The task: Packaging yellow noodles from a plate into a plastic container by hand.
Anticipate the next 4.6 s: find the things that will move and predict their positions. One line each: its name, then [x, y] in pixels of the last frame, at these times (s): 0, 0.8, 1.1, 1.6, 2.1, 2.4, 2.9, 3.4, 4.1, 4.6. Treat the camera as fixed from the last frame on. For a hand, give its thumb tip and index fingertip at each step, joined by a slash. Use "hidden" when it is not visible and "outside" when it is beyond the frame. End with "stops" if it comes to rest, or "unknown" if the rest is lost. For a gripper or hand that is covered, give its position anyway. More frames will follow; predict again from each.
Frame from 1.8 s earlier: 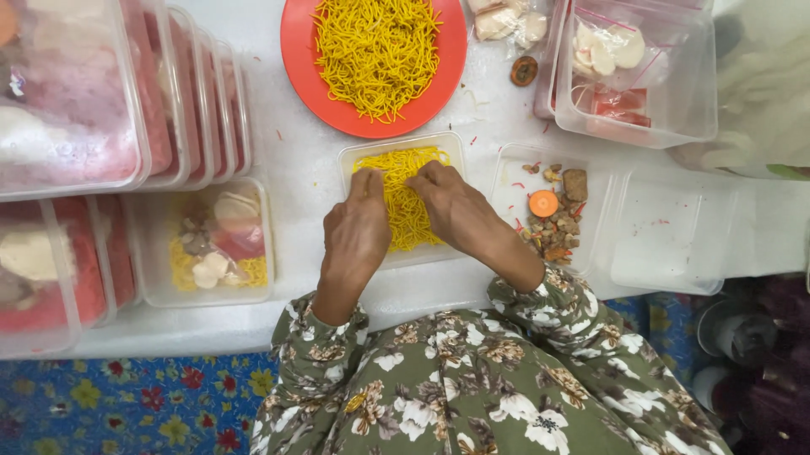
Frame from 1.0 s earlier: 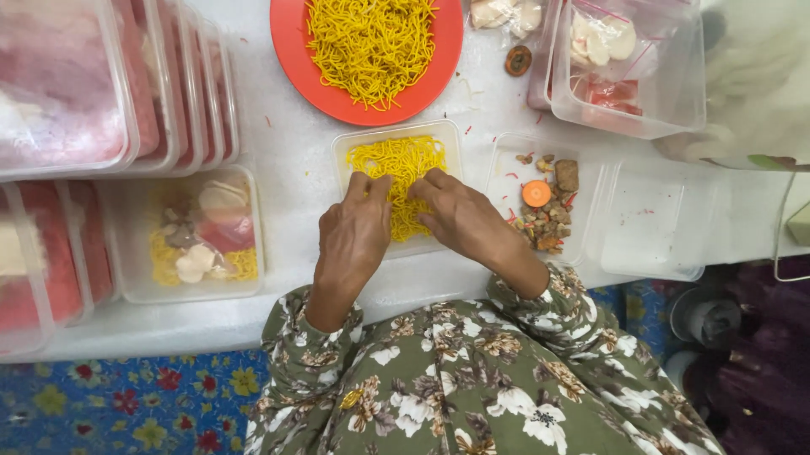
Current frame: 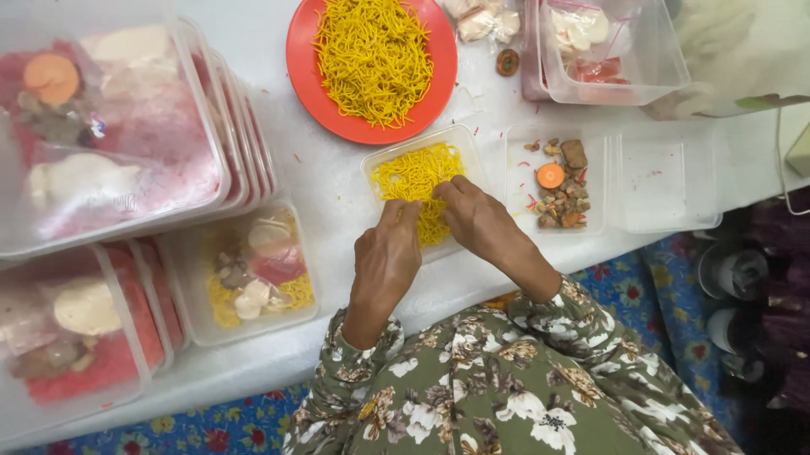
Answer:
left hand: [405, 228]/[417, 209] [399, 220]/[399, 200] [389, 208]/[391, 194] [388, 197]/[390, 175] [391, 196]/[389, 171] [384, 197]/[385, 189] [405, 188]/[405, 177] [393, 204]/[393, 192] [392, 194]/[391, 168] [386, 194]/[390, 177]
right hand: [450, 216]/[438, 193] [435, 213]/[418, 183] [438, 190]/[423, 170] [435, 190]/[418, 165] [428, 189]/[414, 162] [425, 182]/[410, 163] [440, 189]/[422, 170] [432, 189]/[417, 169] [440, 178]/[429, 159] [433, 179]/[415, 155]

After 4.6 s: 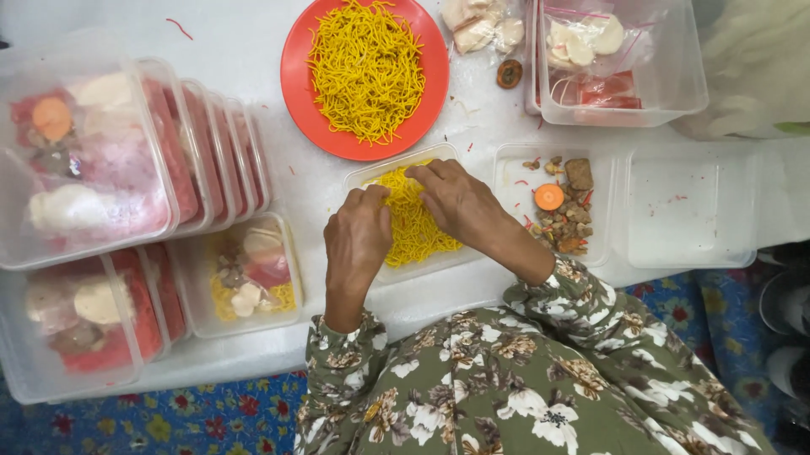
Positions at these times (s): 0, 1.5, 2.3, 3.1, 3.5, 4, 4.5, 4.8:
left hand: [381, 210]/[386, 194] [393, 218]/[395, 204] [384, 210]/[386, 188] [382, 226]/[388, 214] [386, 219]/[388, 204] [388, 225]/[387, 203] [390, 235]/[388, 206] [383, 223]/[382, 200]
right hand: [428, 195]/[409, 172] [429, 207]/[414, 195] [422, 208]/[407, 187] [423, 201]/[411, 190] [417, 209]/[401, 196] [426, 218]/[409, 197] [429, 229]/[410, 201] [420, 211]/[410, 193]

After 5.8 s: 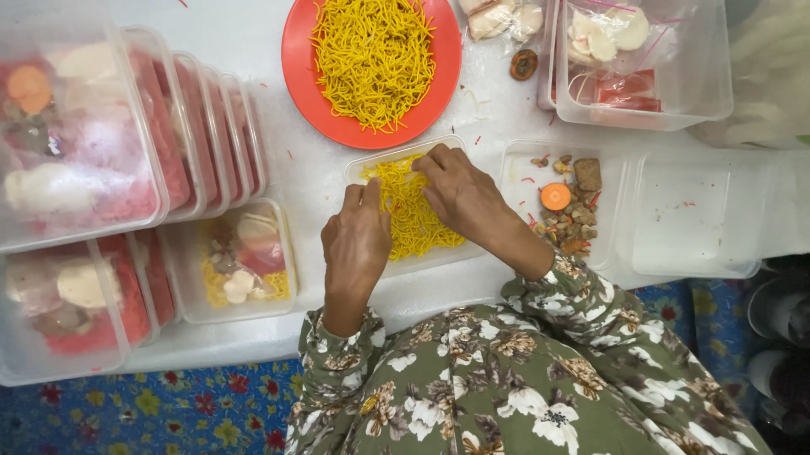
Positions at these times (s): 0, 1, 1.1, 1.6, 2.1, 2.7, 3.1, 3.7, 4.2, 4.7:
left hand: [381, 218]/[377, 185] [387, 208]/[389, 182] [388, 215]/[388, 191] [387, 210]/[399, 194] [384, 220]/[396, 201] [389, 219]/[391, 202] [382, 224]/[389, 213] [380, 208]/[385, 200] [384, 204]/[387, 195] [391, 217]/[393, 199]
right hand: [433, 190]/[415, 166] [449, 172]/[432, 160] [440, 184]/[424, 170] [433, 198]/[409, 186] [434, 217]/[413, 190] [430, 204]/[418, 184] [427, 205]/[415, 195] [426, 194]/[412, 175] [428, 189]/[415, 174] [425, 200]/[413, 184]

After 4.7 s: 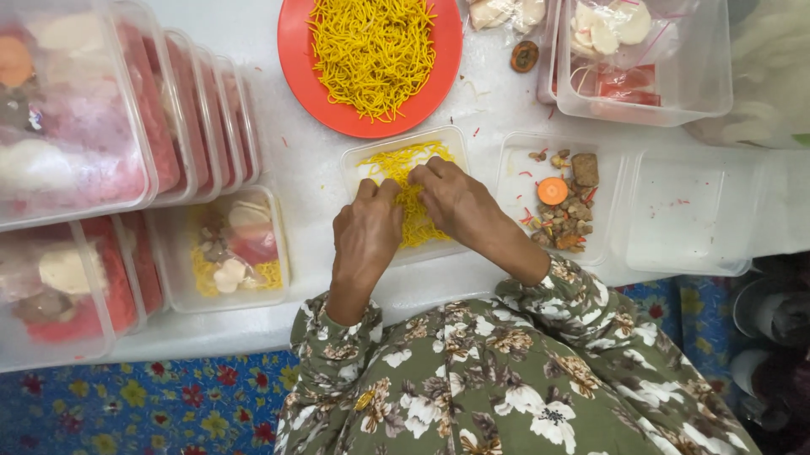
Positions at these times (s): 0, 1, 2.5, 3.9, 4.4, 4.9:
left hand: [393, 211]/[395, 193] [395, 200]/[398, 188] [391, 208]/[394, 192] [394, 215]/[391, 181] [390, 231]/[382, 209] [389, 227]/[385, 207]
right hand: [427, 194]/[416, 178] [425, 191]/[412, 179] [426, 198]/[412, 178] [427, 207]/[408, 174] [435, 219]/[420, 174] [432, 219]/[423, 184]

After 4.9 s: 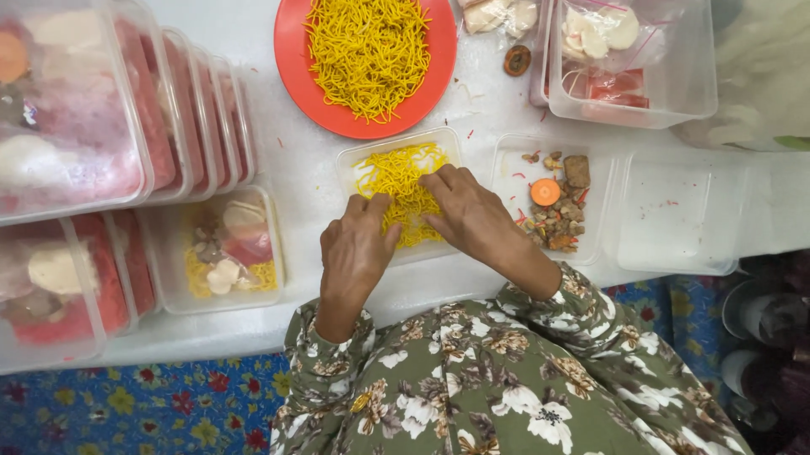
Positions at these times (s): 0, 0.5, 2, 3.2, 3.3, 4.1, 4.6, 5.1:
left hand: [390, 226]/[386, 206] [398, 210]/[397, 194] [393, 205]/[397, 184] [380, 192]/[385, 182] [375, 190]/[375, 170] [400, 205]/[402, 189] [400, 212]/[396, 193] [384, 219]/[391, 199]
right hand: [432, 218]/[425, 183] [435, 202]/[419, 179] [423, 199]/[410, 181] [423, 186]/[411, 170] [421, 181]/[408, 162] [425, 210]/[412, 183] [427, 209]/[415, 186] [442, 195]/[427, 177]

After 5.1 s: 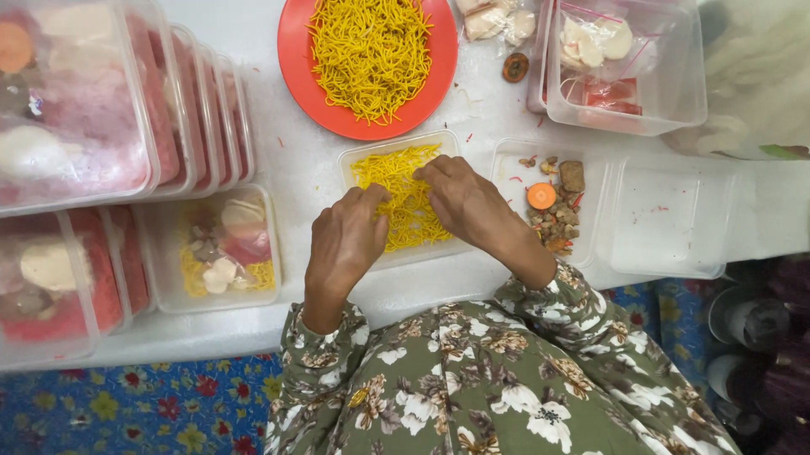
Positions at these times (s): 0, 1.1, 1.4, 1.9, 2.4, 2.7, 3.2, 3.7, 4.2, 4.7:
small portion of yellow noodles: [401, 197] [402, 201] [401, 199] [412, 196] [415, 190] [411, 195] [414, 181] [418, 174] [412, 186] [411, 191]
left hand: [378, 219]/[385, 200] [377, 207]/[379, 183] [383, 211]/[383, 187] [394, 198]/[400, 175] [399, 198]/[402, 174] [397, 196]/[396, 169] [405, 191]/[396, 162] [414, 181]/[404, 153] [393, 194]/[395, 161] [385, 205]/[390, 182]
right hand: [435, 196]/[421, 178] [429, 205]/[414, 179] [422, 208]/[410, 183] [437, 198]/[421, 173] [435, 203]/[424, 177] [433, 208]/[423, 175] [436, 210]/[428, 181] [438, 209]/[427, 179] [437, 220]/[424, 187] [435, 215]/[421, 181]

